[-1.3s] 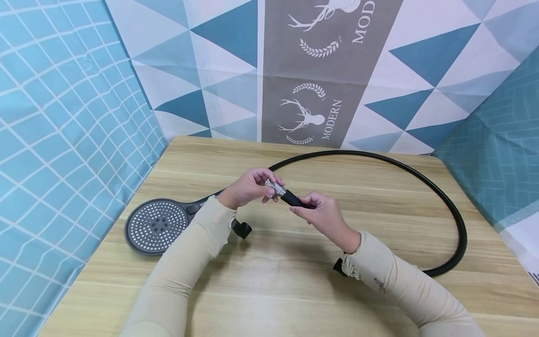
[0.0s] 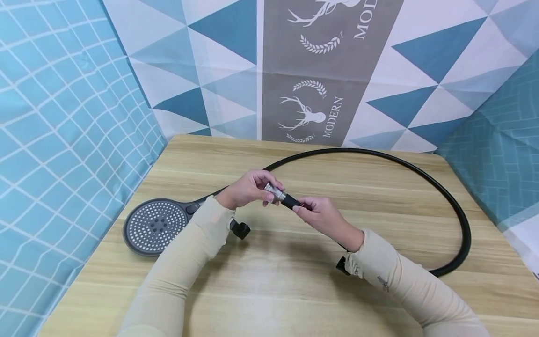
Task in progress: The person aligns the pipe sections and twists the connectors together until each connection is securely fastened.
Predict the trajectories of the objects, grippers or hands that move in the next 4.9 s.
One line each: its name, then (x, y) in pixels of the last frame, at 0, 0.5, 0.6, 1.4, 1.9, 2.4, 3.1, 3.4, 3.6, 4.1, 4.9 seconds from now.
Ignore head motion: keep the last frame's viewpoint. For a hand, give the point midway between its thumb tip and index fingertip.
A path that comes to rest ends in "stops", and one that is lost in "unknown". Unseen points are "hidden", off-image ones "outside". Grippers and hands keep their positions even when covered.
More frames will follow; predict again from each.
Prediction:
silver metal connector: (275, 192) (278, 183) (277, 182) (274, 184) (271, 180) (270, 181) (274, 180) (274, 184) (274, 186) (282, 192) hidden
left hand: (270, 193) (273, 183) (272, 182) (269, 183) (266, 181) (266, 180) (270, 178) (270, 181) (272, 181) (280, 186) unknown
right hand: (290, 209) (291, 203) (291, 203) (286, 199) (286, 194) (284, 195) (277, 193) (276, 197) (277, 198) (284, 191) unknown

